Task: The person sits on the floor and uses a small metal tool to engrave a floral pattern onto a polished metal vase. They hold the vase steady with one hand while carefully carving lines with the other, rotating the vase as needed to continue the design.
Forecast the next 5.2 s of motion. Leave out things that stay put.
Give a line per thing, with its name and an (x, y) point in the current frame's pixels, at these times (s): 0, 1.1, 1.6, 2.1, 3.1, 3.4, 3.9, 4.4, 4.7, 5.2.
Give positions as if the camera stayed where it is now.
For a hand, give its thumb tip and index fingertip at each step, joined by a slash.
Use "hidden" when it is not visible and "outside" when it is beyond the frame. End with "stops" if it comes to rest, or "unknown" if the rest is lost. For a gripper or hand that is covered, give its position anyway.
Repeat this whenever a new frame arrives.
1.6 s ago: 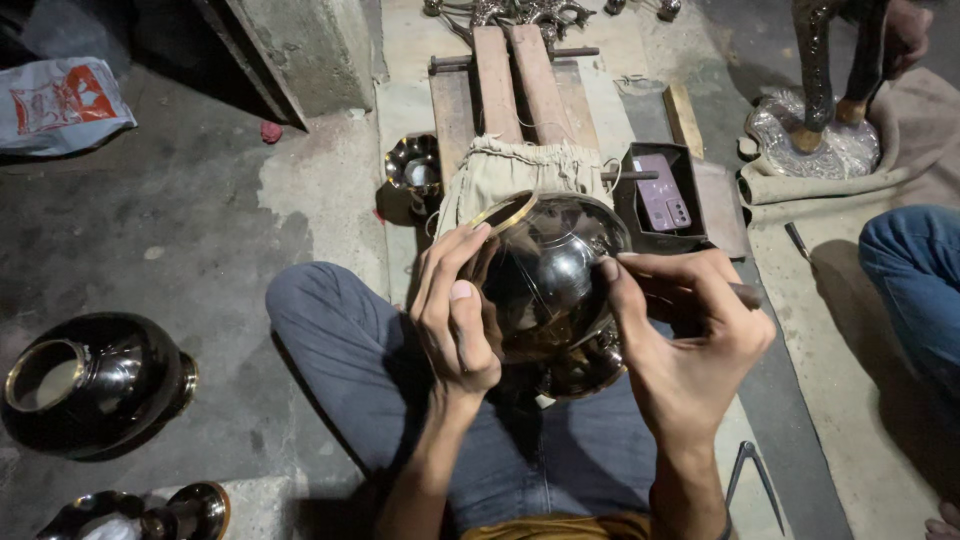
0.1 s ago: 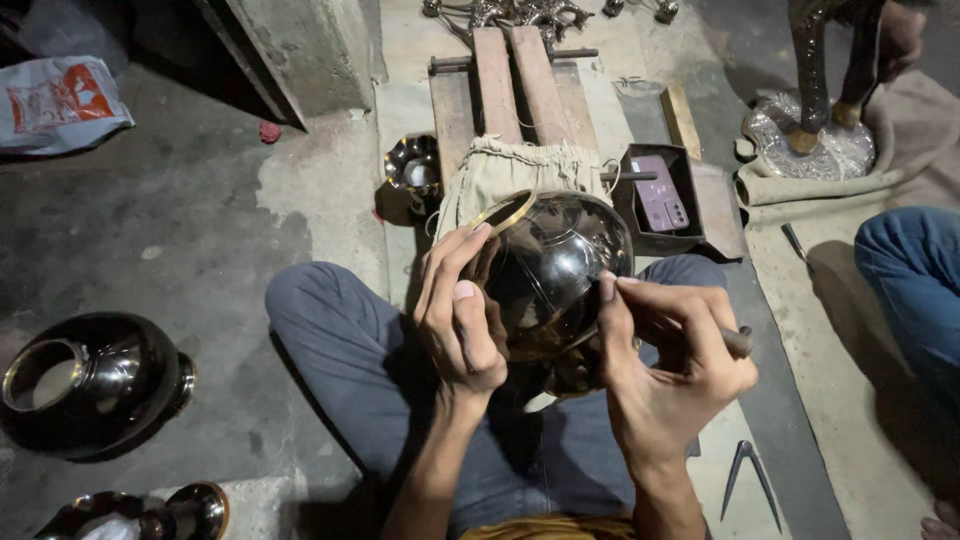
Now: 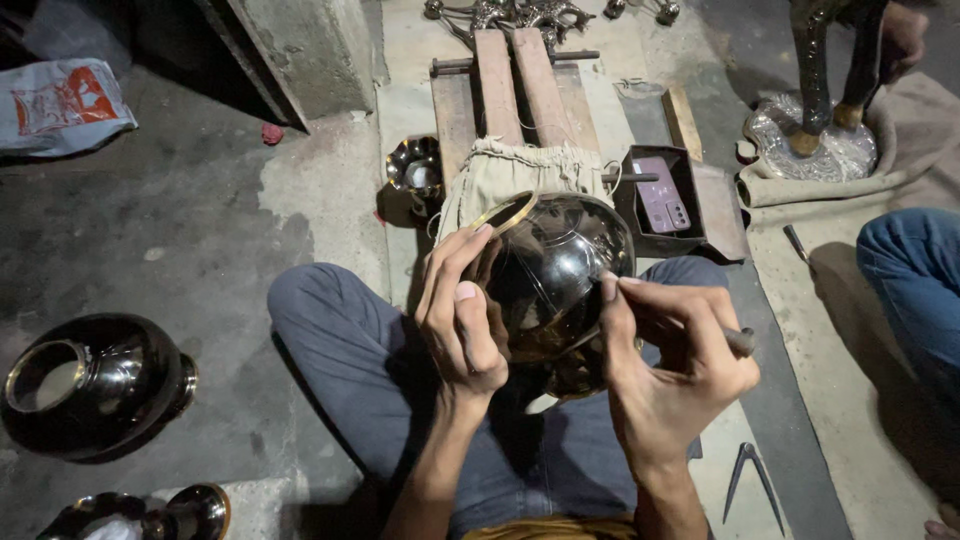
slim metal engraving tool: (677, 312) (668, 332) (660, 333) (665, 319) (660, 325) (659, 335) (651, 346) (650, 343) (650, 341) (643, 347)
left hand: (469, 292)/(480, 229) (472, 292)/(485, 228) (475, 289)/(487, 229) (477, 287)/(492, 229) (480, 278)/(496, 227) (481, 276)/(500, 226) (481, 273)/(502, 226) (483, 270)/(506, 224) stops
right hand: (611, 282)/(627, 281) (602, 304)/(618, 299) (599, 307)/(612, 307) (602, 302)/(621, 297) (602, 306)/(617, 307) (601, 318)/(613, 317) (599, 321)/(611, 320) stops

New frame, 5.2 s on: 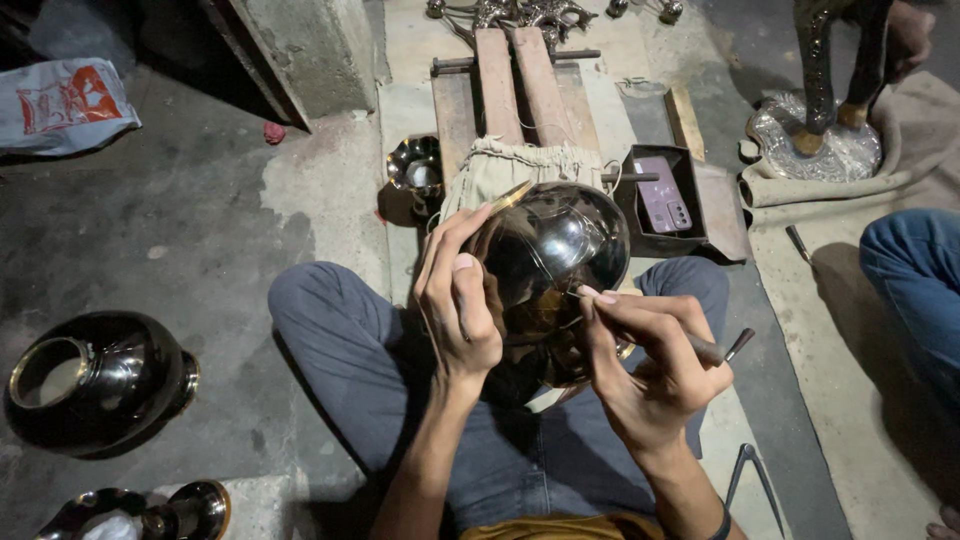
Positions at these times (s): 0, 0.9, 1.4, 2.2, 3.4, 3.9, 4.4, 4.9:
glossy black metal vase with gold rim: (547, 278) (549, 276) (560, 283) (539, 290) (534, 292) (531, 299) stops
slim metal engraving tool: (646, 324) (641, 328) (667, 255) (608, 297) (603, 295) (598, 292) (591, 284) (580, 272)
left hand: (461, 257)/(482, 208) (466, 252)/(483, 205) (510, 230)/(528, 198) (514, 257)/(548, 231) (511, 255)/(550, 234) (504, 258)/(542, 236) (498, 257)/(539, 234) (490, 252)/(532, 235)
right hand: (590, 304)/(603, 299) (583, 322)/(594, 313) (654, 244)/(656, 229) (559, 296)/(576, 274) (556, 295)/(565, 284) (556, 302)/(560, 283) (549, 303)/(553, 284) (546, 301)/(544, 280)

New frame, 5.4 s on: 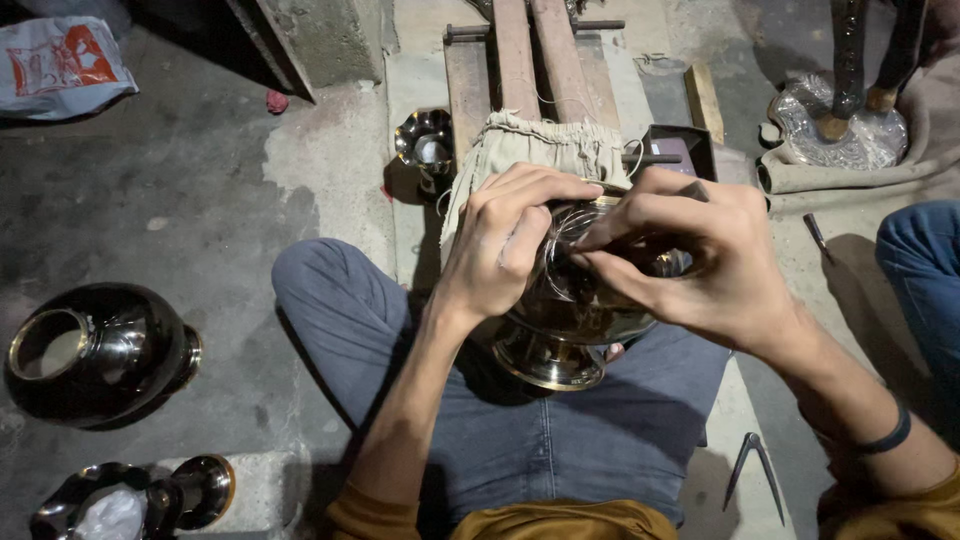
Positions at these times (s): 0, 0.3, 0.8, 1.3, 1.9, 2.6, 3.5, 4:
slim metal engraving tool: (634, 224) (624, 216) (614, 210) (599, 201) (590, 198) (684, 250) (658, 298) (657, 287)
left hand: (540, 213)/(584, 195) (538, 211)/(584, 192) (537, 212)/(573, 192) (530, 206)/(564, 185) (523, 211)/(556, 185) (509, 208)/(560, 185) stops
right hand: (598, 259)/(604, 236) (600, 268)/(598, 243) (597, 263)/(591, 249) (589, 257)/(575, 245) (584, 259)/(566, 246) (631, 273)/(637, 254) (601, 304)/(615, 282) (613, 309)/(618, 284)

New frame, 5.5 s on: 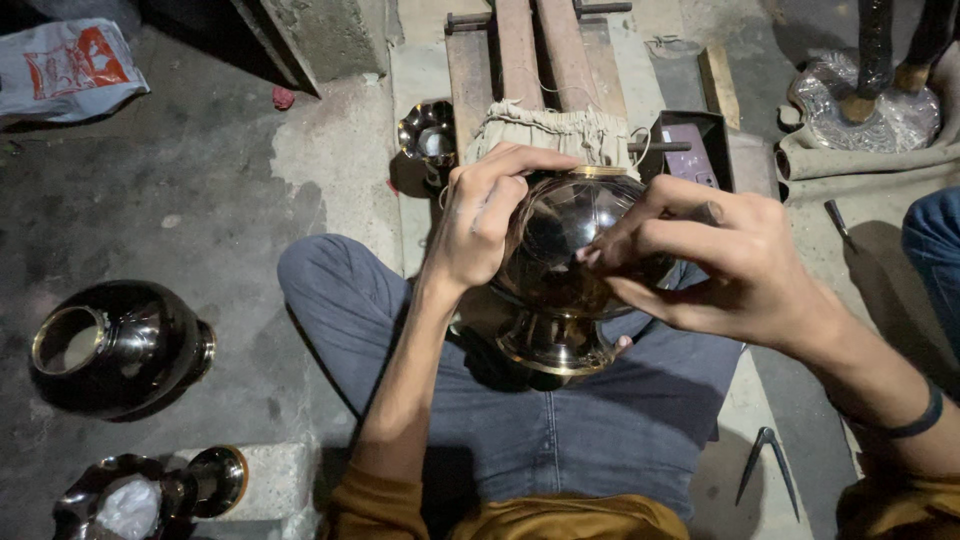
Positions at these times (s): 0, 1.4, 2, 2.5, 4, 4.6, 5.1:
glossy black metal vase with gold rim: (581, 255) (583, 257) (582, 258) (584, 257) (587, 257) (587, 257) (598, 263)
slim metal engraving tool: (645, 240) (654, 252) (655, 250) (657, 254) (670, 289) (671, 293) (679, 325)
left hand: (517, 177)/(565, 163) (519, 185)/(565, 165) (515, 184)/(564, 164) (514, 189)/(562, 168) (512, 188)/(558, 170) (511, 190)/(556, 171) (530, 228)/(571, 197)
right hand: (621, 285)/(629, 263) (645, 305)/(641, 269) (634, 297)/(639, 271) (633, 307)/(640, 278) (619, 328)/(619, 295) (627, 324)/(627, 301) (639, 333)/(658, 324)

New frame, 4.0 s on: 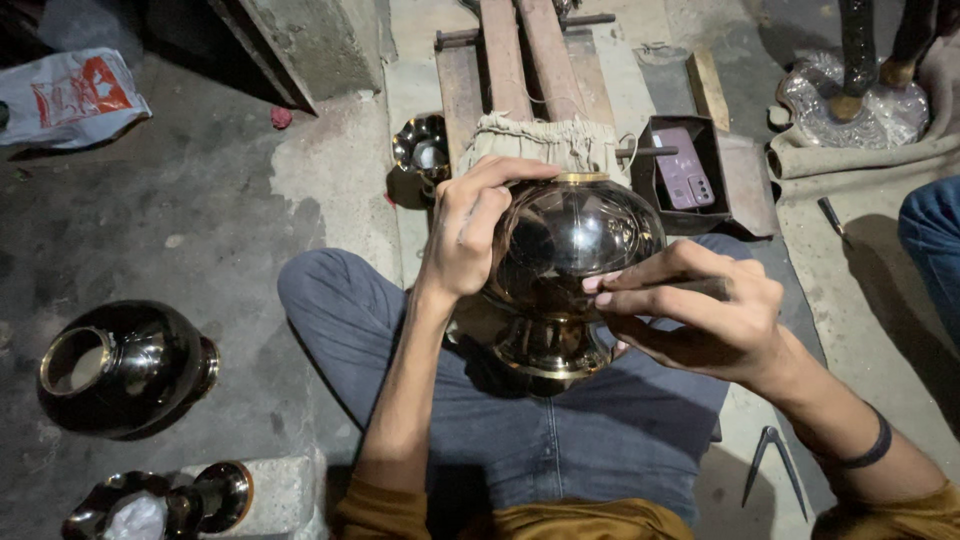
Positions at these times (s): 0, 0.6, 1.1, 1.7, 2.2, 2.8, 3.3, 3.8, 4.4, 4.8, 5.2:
slim metal engraving tool: (654, 289) (655, 294) (666, 326) (669, 307) (669, 303) (668, 306) (665, 315) (657, 348) stops
left hand: (501, 193)/(546, 175) (500, 195)/(544, 177) (519, 232)/(558, 201) (508, 205)/(551, 183) stops
right hand: (605, 328)/(604, 296) (614, 324)/(613, 302) (628, 335)/(646, 325) (622, 313)/(636, 300) (619, 305)/(622, 297) (620, 315)/(627, 303) (618, 327)/(633, 312) (615, 322)/(636, 331) stops

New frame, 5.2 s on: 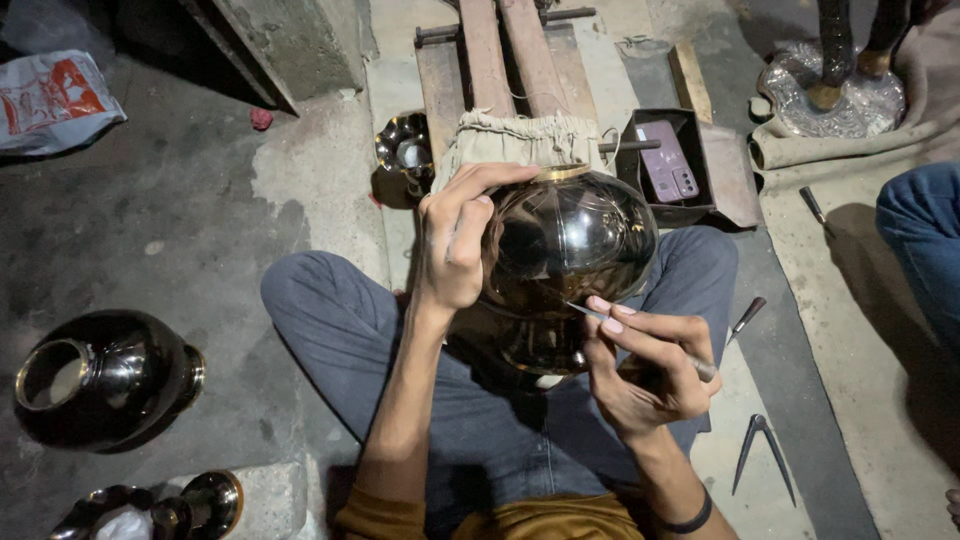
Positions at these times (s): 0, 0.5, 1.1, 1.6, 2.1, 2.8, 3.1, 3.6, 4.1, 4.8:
slim metal engraving tool: (641, 337) (641, 335) (651, 326) (687, 283) (695, 267) (706, 265) (710, 268) (703, 273) (707, 268) (712, 275)
left hand: (482, 199)/(525, 173) (479, 198)/(524, 172) (485, 197)/(527, 172) (497, 227)/(535, 195) (498, 243)/(532, 200) stops
right hand: (592, 312)/(612, 320) (588, 314)/(607, 320) (599, 315)/(619, 319) (669, 279)/(685, 279) (651, 260)/(671, 237) (646, 251)/(659, 244) (678, 248)/(687, 244) (651, 258)/(669, 244) (645, 254)/(662, 241) (651, 256)/(666, 250)

